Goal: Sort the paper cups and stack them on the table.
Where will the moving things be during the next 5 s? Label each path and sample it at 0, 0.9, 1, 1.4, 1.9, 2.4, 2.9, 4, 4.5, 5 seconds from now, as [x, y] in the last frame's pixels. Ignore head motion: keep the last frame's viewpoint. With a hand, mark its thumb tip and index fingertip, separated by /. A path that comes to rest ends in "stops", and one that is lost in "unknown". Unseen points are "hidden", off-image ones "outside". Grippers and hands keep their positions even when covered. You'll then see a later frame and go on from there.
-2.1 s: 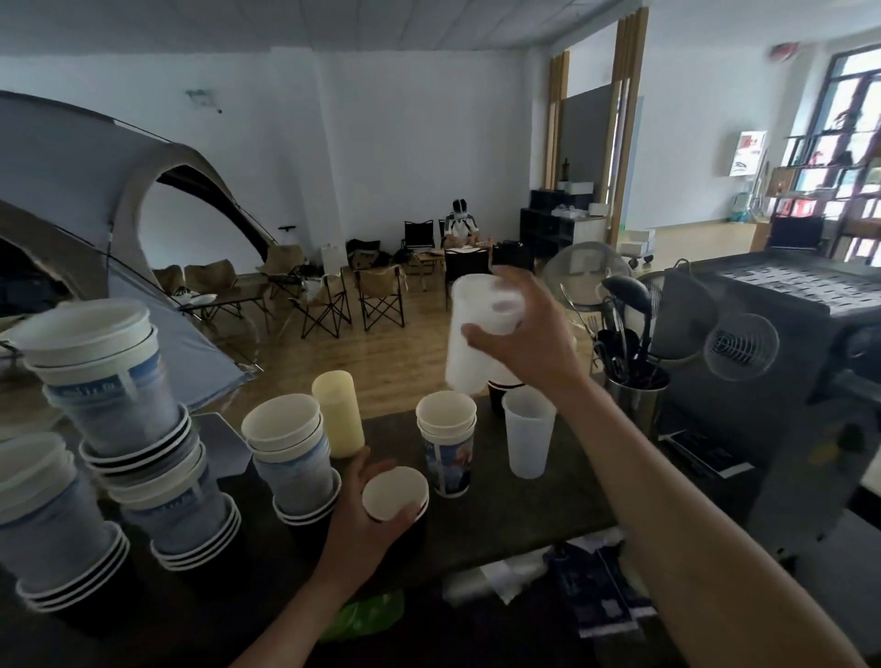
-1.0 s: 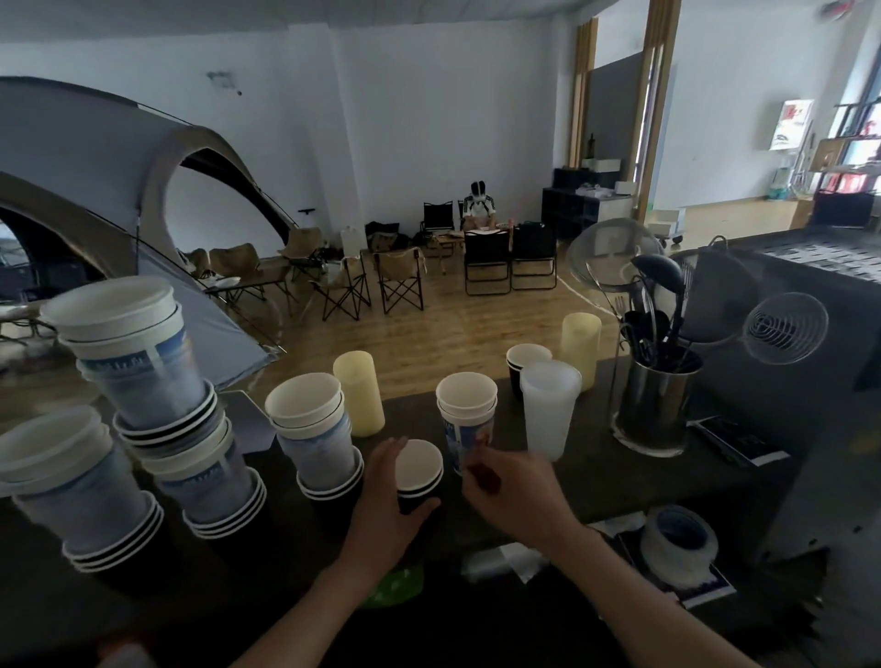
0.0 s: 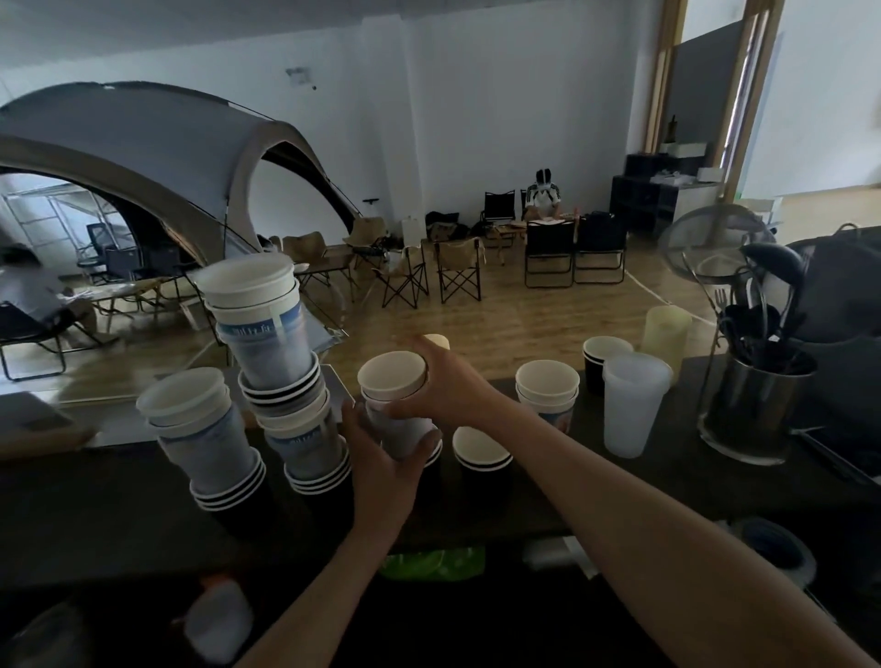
blue printed paper cups: [396, 399] [409, 391] [406, 391] [494, 275] [542, 377] stops
translucent plastic cup: [403, 434] [414, 427] [412, 428] [412, 417] [412, 418] [412, 419] [475, 283] [636, 386] stops
black paper cups: [420, 466] [420, 466] [420, 466] [420, 466] [420, 466] [420, 472] [417, 458] [419, 436] [471, 402] [470, 433]
left hand: [439, 432]/[365, 390] [432, 407]/[394, 374] [429, 406]/[396, 379] [431, 405]/[393, 379] [431, 408]/[395, 379] [453, 465]/[413, 415] [440, 475]/[401, 426] [443, 449]/[406, 410] [489, 411]/[462, 351] [492, 461]/[456, 395]
right hand: [380, 409]/[393, 341] [399, 403]/[417, 343] [397, 407]/[418, 339] [483, 262]/[514, 203] [527, 391]/[552, 336] [398, 416]/[414, 343] [458, 288]/[496, 214] [607, 360]/[657, 314] [509, 379]/[511, 385] [493, 465]/[488, 454]

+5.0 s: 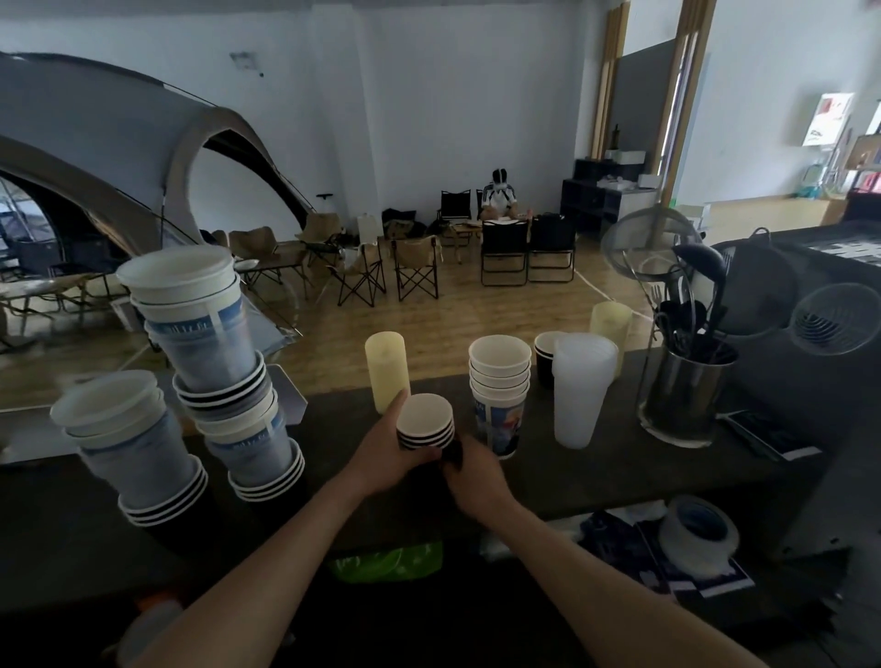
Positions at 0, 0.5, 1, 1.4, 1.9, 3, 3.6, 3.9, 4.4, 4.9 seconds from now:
translucent plastic cup: [176, 271] [176, 271] [185, 268] [328, 254] [289, 251] [401, 153] [590, 322] [578, 367] [563, 353] [563, 353]
blue printed paper cups: [197, 326] [197, 326] [214, 320] [337, 306] [300, 303] [277, 305] [283, 304] [274, 301] [269, 300] [345, 191]
translucent plastic cup: [212, 364] [212, 364] [228, 357] [330, 344] [289, 343] [289, 343] [289, 343] [289, 343] [281, 341] [285, 328]
black paper cups: [224, 394] [224, 394] [239, 390] [323, 375] [299, 370] [303, 380] stops
blue printed paper cups: [246, 435] [246, 435] [258, 430] [325, 416] [316, 424] stops
translucent plastic cup: [260, 464] [260, 464] [269, 461] [322, 451] stops
black paper cups: [273, 492] [273, 492] [283, 496] [325, 487] [337, 489] stops
left hand: [447, 457]/[411, 393] [340, 494]/[323, 486] [273, 494]/[256, 467] [321, 491]/[294, 445] [342, 377]/[288, 306] [294, 273]/[253, 254] [294, 275]/[262, 260] [308, 291]/[274, 265] [319, 356]/[285, 323] [322, 357]/[296, 320]
right hand: [448, 461]/[443, 451] [375, 486]/[380, 474] [326, 513]/[297, 469] [357, 480]/[358, 466] [257, 289]/[317, 242] [416, 88]/[459, 67] [577, 292]/[611, 270] [560, 346]/[602, 309] [250, 304]/[284, 213] [348, 131]/[395, 93]

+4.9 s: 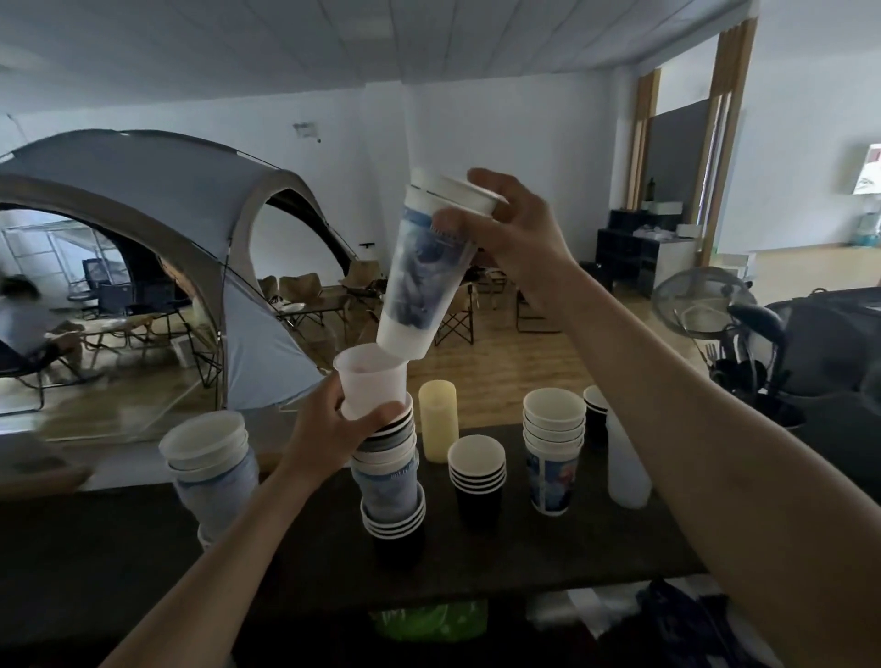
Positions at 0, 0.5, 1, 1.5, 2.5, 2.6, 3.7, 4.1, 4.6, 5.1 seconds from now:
blue printed paper cups: [431, 264] [384, 300] [379, 307] [546, 324] [554, 399] stops
translucent plastic cup: [373, 381] [372, 390] [370, 384] [366, 377] [366, 376] [377, 354] [640, 418] stops
left hand: [400, 407]/[372, 372] [394, 375]/[349, 322] [390, 358]/[367, 348] [381, 371]/[353, 347] [407, 439]/[375, 404] [404, 447]/[375, 404] [405, 445]/[376, 398] [408, 457]/[367, 405] [408, 481]/[372, 426] [390, 446]/[369, 408]
right hand: [439, 218]/[472, 182] [373, 279]/[408, 228] [370, 302]/[403, 247] [532, 307]/[557, 262] [353, 401]/[385, 331] [364, 366]/[402, 300] [619, 409]/[651, 369] [543, 358]/[559, 313] [354, 446]/[379, 377] [366, 426]/[394, 364]

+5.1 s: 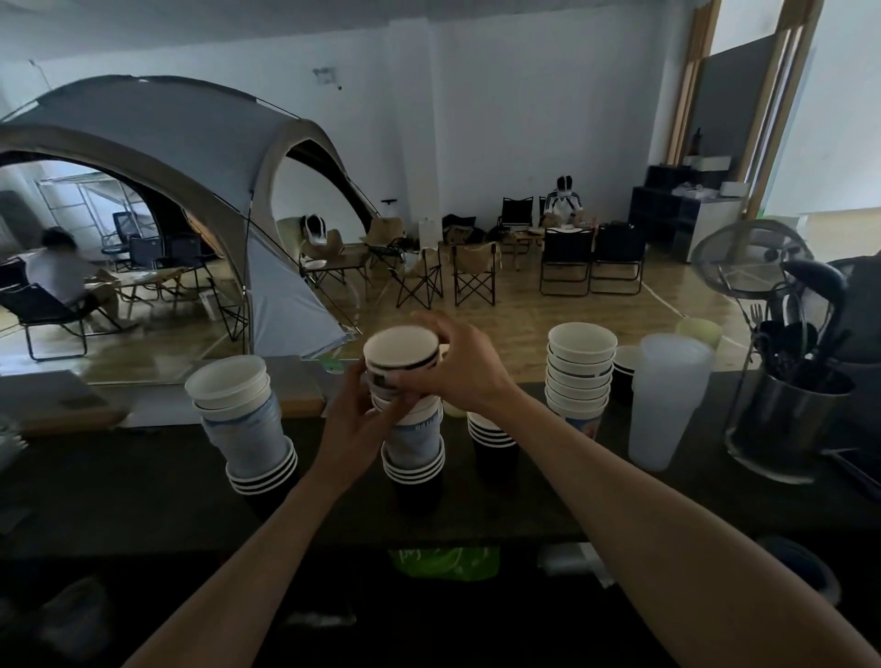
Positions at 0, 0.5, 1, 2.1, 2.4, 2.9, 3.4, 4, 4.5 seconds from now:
black paper cups: [402, 358] [490, 389] [503, 405] stops
translucent plastic cup: hidden [396, 380] [400, 380] [696, 303] [687, 317] [672, 366] stops
blue printed paper cups: [409, 419] [403, 417] [405, 417] [425, 403] [426, 404] [424, 404] [416, 398] [424, 388] [550, 235]
translucent plastic cup: [413, 449] [413, 449] [413, 449] [413, 449] [413, 449] [413, 449] [426, 442] [430, 437] [428, 422]
left hand: [410, 395]/[389, 357] [407, 399]/[376, 360] [414, 407]/[389, 371] [431, 406]/[412, 370] [435, 404]/[413, 369] [442, 402]/[406, 366] [445, 431]/[405, 374] [441, 417]/[416, 381] [442, 420]/[414, 382]
right hand: [386, 374]/[415, 312] [470, 392]/[502, 354] [412, 376]/[438, 328] [681, 263]/[727, 234] [667, 288]/[708, 257] [644, 274]/[664, 255] [394, 410]/[416, 342] [410, 405]/[423, 329] [531, 216]/[561, 147]

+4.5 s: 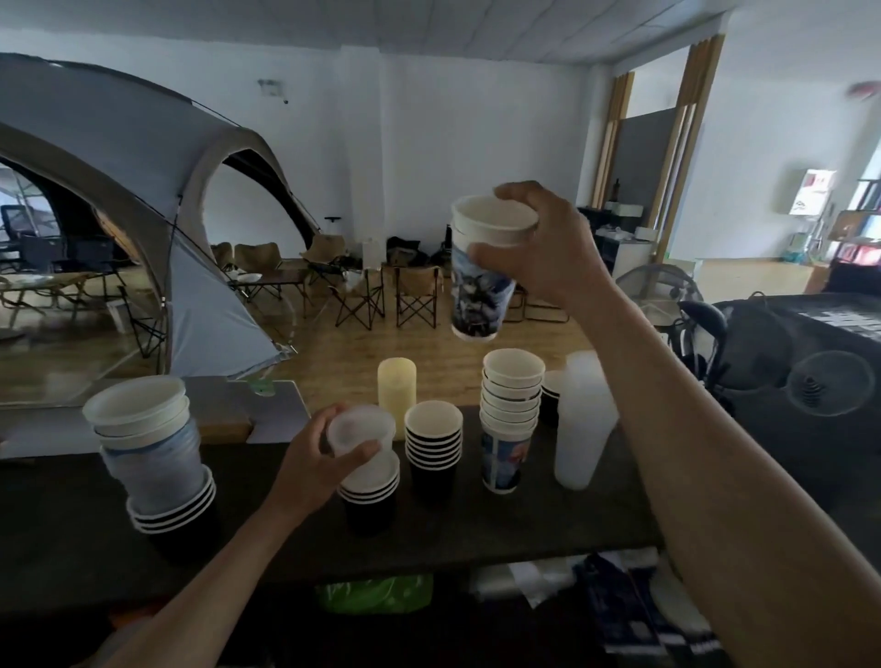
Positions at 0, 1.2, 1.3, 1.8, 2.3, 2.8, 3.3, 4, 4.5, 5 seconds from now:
blue printed paper cups: [486, 267] [514, 359] stops
translucent plastic cup: [363, 446] [358, 442] [361, 409] [618, 227] [597, 351] [585, 385] stops
black paper cups: [370, 503] [364, 498] [359, 475] [427, 357] [435, 395] [435, 416] stops
translucent plastic cup: [135, 402] [135, 402] [135, 402] [135, 402] [135, 402] [135, 402] [135, 402] [145, 401] [316, 378] [344, 385]
blue printed paper cups: [153, 450] [153, 450] [153, 450] [153, 450] [153, 450] [153, 450] [153, 450] [151, 445] [318, 422] [347, 424]
translucent plastic cup: [165, 488] [165, 488] [165, 488] [165, 488] [165, 488] [165, 488] [165, 488] [162, 486] [324, 459] [350, 466]
black paper cups: [180, 525] [180, 525] [180, 525] [180, 525] [180, 525] [180, 525] [176, 528] [169, 533] [327, 500] [359, 507]
left hand: [378, 444]/[351, 405] [388, 507]/[359, 435] [382, 477]/[355, 422] [445, 351]/[427, 290] [460, 404]/[425, 347] [461, 428]/[427, 377] [400, 394]/[385, 353] [156, 482]/[120, 442] [324, 447]/[314, 427] [356, 435]/[328, 372]
right hand: [468, 249]/[497, 189] [335, 457]/[353, 401] [338, 425]/[365, 361] [601, 199]/[657, 152] [576, 339]/[614, 299] [567, 380]/[600, 335] [487, 301]/[491, 271] [150, 495]/[176, 448] [325, 507]/[327, 445] [389, 406]/[406, 387]

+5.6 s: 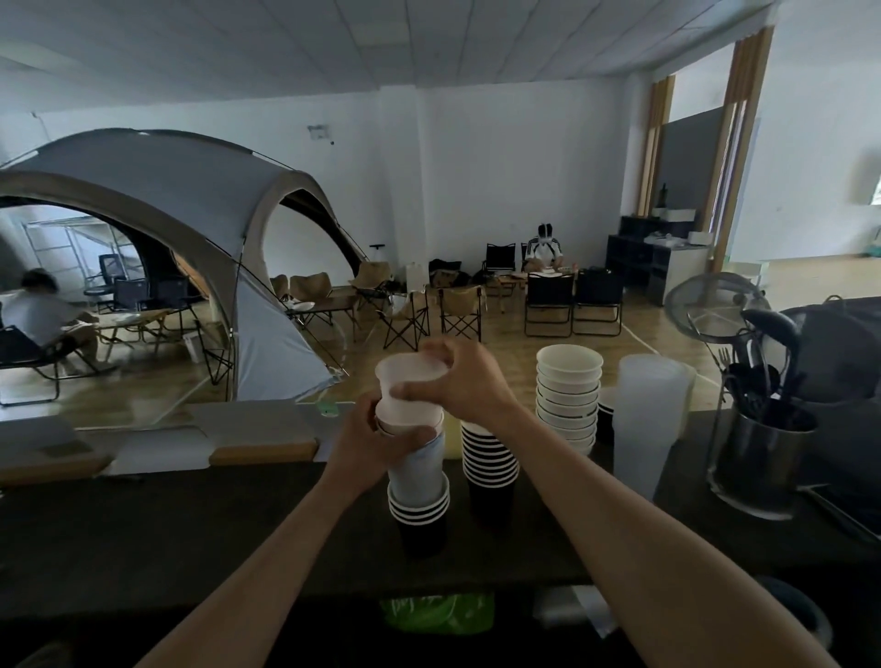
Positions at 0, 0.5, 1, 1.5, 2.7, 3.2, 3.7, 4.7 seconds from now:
translucent plastic cup: [412, 387] [600, 278] [662, 352] hidden [647, 390] stops
blue printed paper cups: [413, 443] [416, 441] [417, 438] [415, 435] [572, 314] [567, 355] stops
translucent plastic cup: [416, 481] [416, 481] [416, 481] [417, 479] [416, 459] [414, 461] [408, 453] [669, 283]
black paper cups: [421, 523] [421, 523] [421, 523] [421, 523] [421, 523] [421, 523] [422, 521] [413, 470]
left hand: [435, 433]/[398, 397] [468, 411]/[431, 372] [457, 417]/[431, 383] [444, 440]/[398, 356] [435, 458]/[405, 415] [432, 462]/[400, 417] [435, 506]/[405, 450] [431, 466]/[406, 423]
right hand: [390, 390]/[421, 343] [597, 232]/[632, 209] [639, 322]/[679, 295] [567, 302]/[580, 269] [547, 314]/[589, 256] [532, 325]/[572, 274] [385, 468]/[406, 403] [642, 259]/[696, 204]

